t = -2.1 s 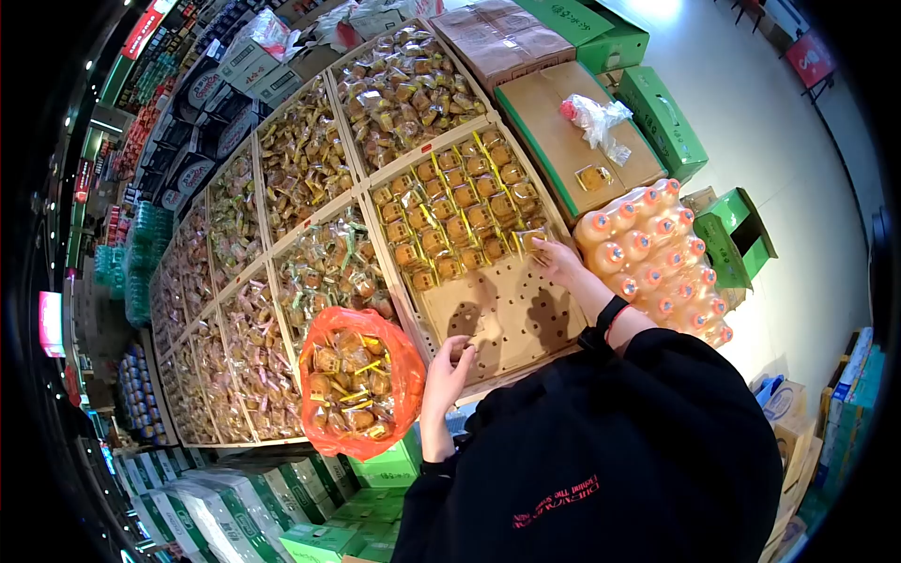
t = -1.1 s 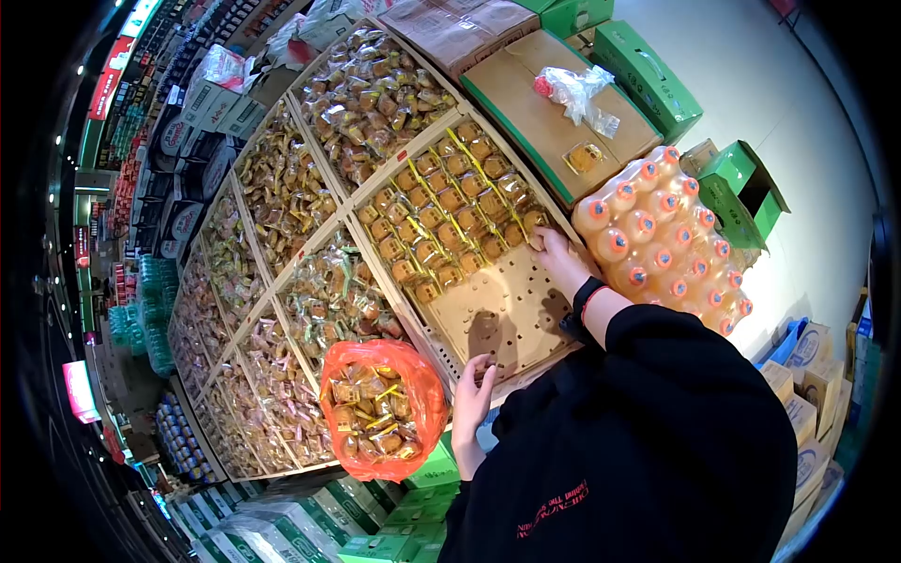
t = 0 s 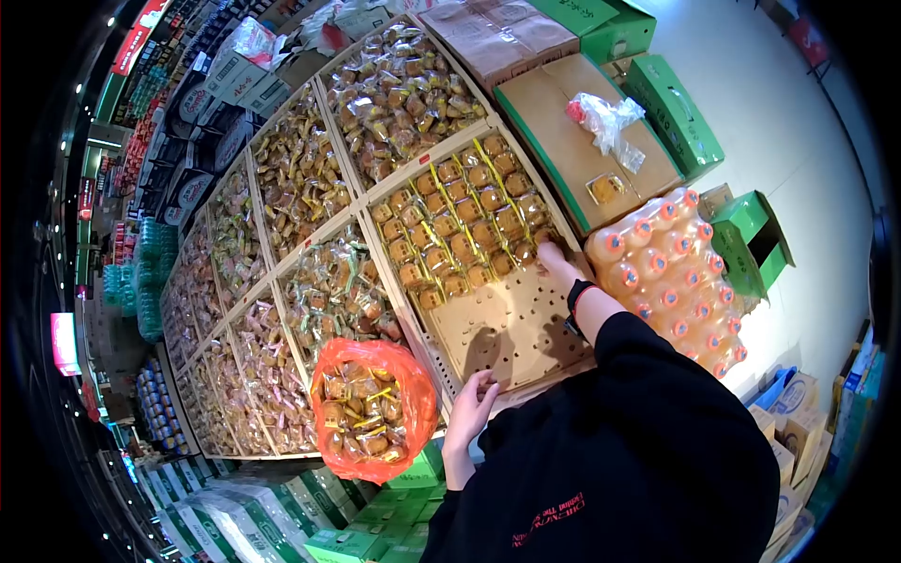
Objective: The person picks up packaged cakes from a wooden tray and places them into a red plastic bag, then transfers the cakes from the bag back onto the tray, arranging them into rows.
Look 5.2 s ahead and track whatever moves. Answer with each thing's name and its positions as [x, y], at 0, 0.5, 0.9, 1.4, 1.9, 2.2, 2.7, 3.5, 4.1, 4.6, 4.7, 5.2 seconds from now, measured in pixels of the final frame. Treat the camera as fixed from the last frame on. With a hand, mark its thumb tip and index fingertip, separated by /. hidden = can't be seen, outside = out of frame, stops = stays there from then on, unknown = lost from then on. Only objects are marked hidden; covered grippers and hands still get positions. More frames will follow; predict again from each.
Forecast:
right hand: [538, 236]/[540, 252] [523, 260]/[524, 261] [525, 248]/[528, 257] [511, 252]/[514, 260] [501, 273]/[510, 284] [483, 302]/[480, 287] [513, 288]/[501, 271] [540, 268]/[531, 253] [518, 290]/[500, 267] [509, 296]/[497, 283] [503, 296]/[493, 288] [492, 291]/[481, 281]

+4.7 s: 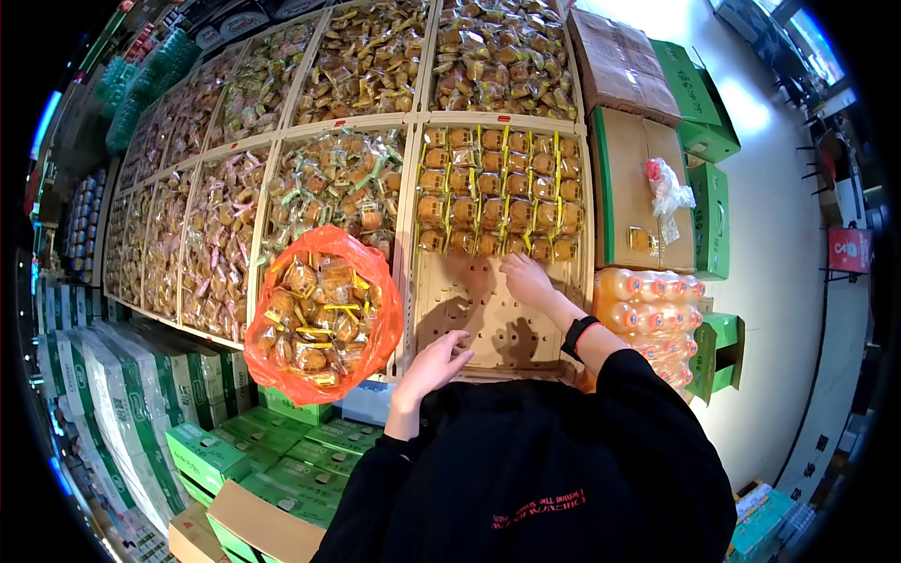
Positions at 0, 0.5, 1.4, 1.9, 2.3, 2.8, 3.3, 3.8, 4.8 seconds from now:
wrapped cake with yellow edges: hidden hidden hidden [308, 307] [425, 354] [471, 357] [443, 313] [434, 246] [431, 236]
left hand: [470, 350]/[463, 332] [467, 351]/[461, 333] [355, 312]/[340, 293] [320, 286]/[317, 284] [418, 332]/[420, 332] [470, 358]/[466, 339] [449, 309]/[448, 314] [441, 239]/[440, 242] [363, 306]/[350, 295]
right hand: [508, 276]/[500, 264] [498, 266]/[490, 253] [515, 300]/[513, 295] [496, 299]/[490, 288] [444, 331]/[440, 317] [475, 333]/[478, 323] [504, 298]/[503, 283] [567, 301]/[563, 293] [531, 325]/[526, 316]

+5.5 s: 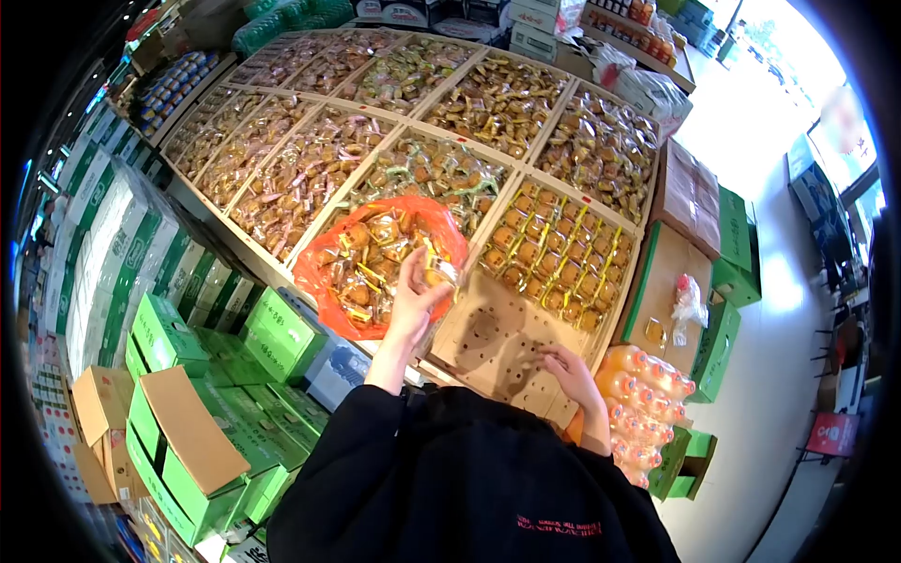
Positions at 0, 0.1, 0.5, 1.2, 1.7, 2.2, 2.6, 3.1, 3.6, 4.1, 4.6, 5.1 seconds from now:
wrapped cake with yellow edges: [438, 270] [471, 292] [532, 332] [522, 331] [517, 279] stops
left hand: [445, 281]/[423, 243] [479, 305]/[466, 262] [528, 350]/[535, 302] [520, 320]/[518, 307] [520, 273]/[514, 275] [516, 273]/[509, 275] [521, 268]/[523, 276] [543, 279]/[545, 291] [493, 281]/[501, 274] [414, 303]/[420, 294] [403, 240]/[382, 210] [404, 233]/[385, 208]
right hand: [547, 354]/[542, 345] [542, 344]/[534, 336] [552, 332]/[549, 334] [542, 329]/[538, 335] [546, 310]/[542, 305] [552, 333]/[545, 331] [550, 333]/[543, 331] [553, 333]/[545, 330] [544, 338]/[538, 335] [524, 318]/[533, 294] [553, 326]/[563, 303] [534, 312]/[542, 293]

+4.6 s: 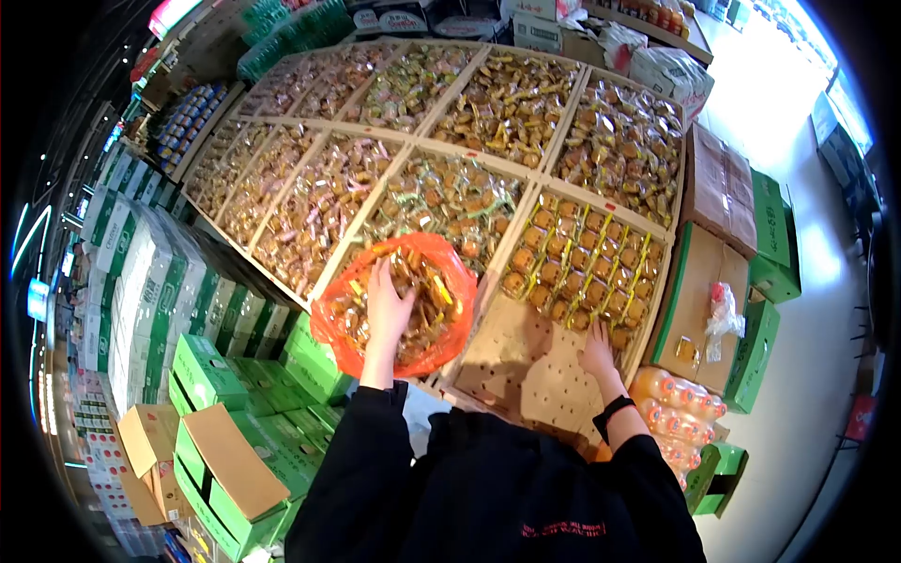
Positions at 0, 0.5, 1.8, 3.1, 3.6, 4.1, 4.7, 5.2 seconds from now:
wrapped cake with yellow edges: [398, 279] [399, 272] [543, 366] [563, 305] stops
wrapped cake with yellow edges: hidden hidden hidden hidden hidden [356, 282] [489, 344] [551, 358]
left hand: [410, 285]/[385, 256] [412, 276]/[388, 254] [535, 373]/[528, 362] [520, 373]/[519, 350] [414, 316]/[410, 299] [367, 294]/[351, 270] [483, 361]/[477, 327] [536, 377]/[542, 336]
right hand: [580, 348]/[591, 322] [555, 343]/[563, 321] [544, 374]/[543, 365] [552, 321]/[548, 295] [527, 347]/[525, 335] [528, 389]/[526, 379] [507, 355]/[504, 349] [578, 358]/[575, 366]

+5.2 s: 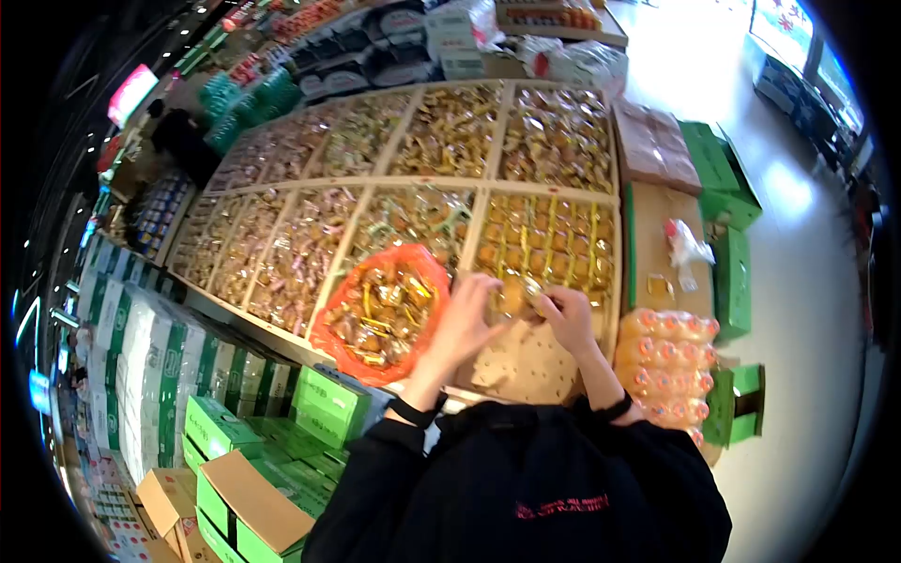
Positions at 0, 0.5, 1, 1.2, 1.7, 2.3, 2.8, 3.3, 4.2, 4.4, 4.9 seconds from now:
wrapped cake with yellow edges: [517, 298] [531, 341] [540, 334] [538, 325] [549, 325] [545, 332] [550, 317] [559, 292] [571, 298] [563, 296] [554, 291]
left hand: [509, 318]/[500, 277] [522, 337]/[513, 325] [521, 342]/[506, 343] [517, 330]/[504, 330] [525, 328]/[513, 334] [528, 334]/[515, 337] [487, 340]/[482, 344] [494, 343]/[492, 347] [568, 300]/[579, 287] [561, 293]/[570, 287] [556, 319]/[559, 313]
right hand: [541, 294]/[542, 303] [539, 321]/[540, 317] [548, 321]/[546, 300] [551, 332]/[550, 313] [560, 334]/[565, 316] [551, 342]/[555, 320] [549, 322]/[559, 316] [561, 286]/[575, 285] [576, 304]/[565, 307] [571, 303]/[565, 300] [591, 314]/[586, 316]

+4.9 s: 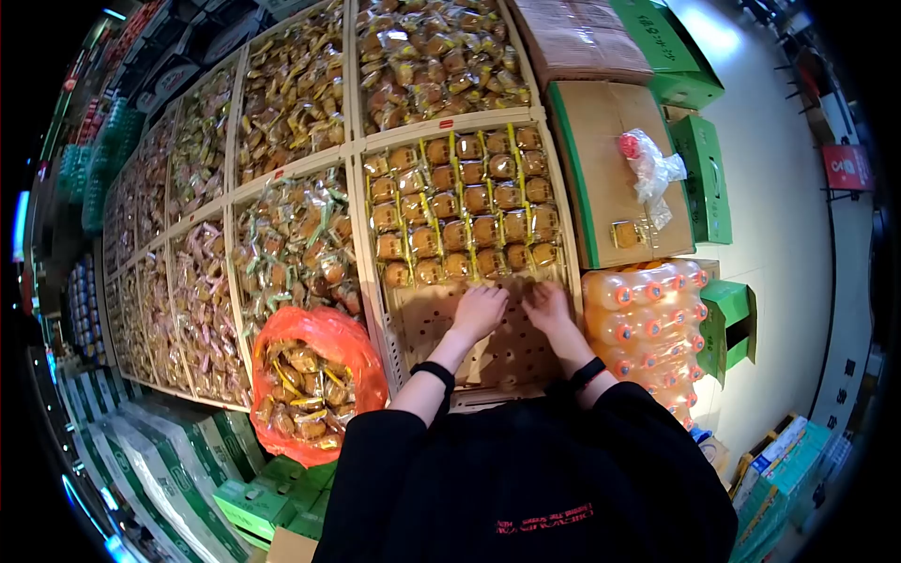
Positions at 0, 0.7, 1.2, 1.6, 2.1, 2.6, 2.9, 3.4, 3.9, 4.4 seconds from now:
wrapped cake with yellow edges: hidden hidden hidden hidden [302, 396] [494, 422] [532, 342] [527, 264] [524, 260] [522, 287]
left hand: [501, 301]/[503, 291] [433, 292]/[433, 290] [304, 368]/[294, 359] [314, 368]/[294, 350] [324, 368]/[294, 358] [501, 402]/[486, 371] [456, 394]/[445, 370] [442, 415]/[437, 396] [443, 416]/[438, 397] [310, 375]/[286, 363]
right hand: [543, 275]/[536, 276] [527, 280]/[524, 278] [535, 287]/[529, 284] [533, 290]/[526, 287] [542, 315]/[531, 304] [483, 388]/[483, 372] [518, 332]/[520, 321] [521, 249]/[528, 250] [520, 252]/[536, 243] [499, 306]/[507, 316]

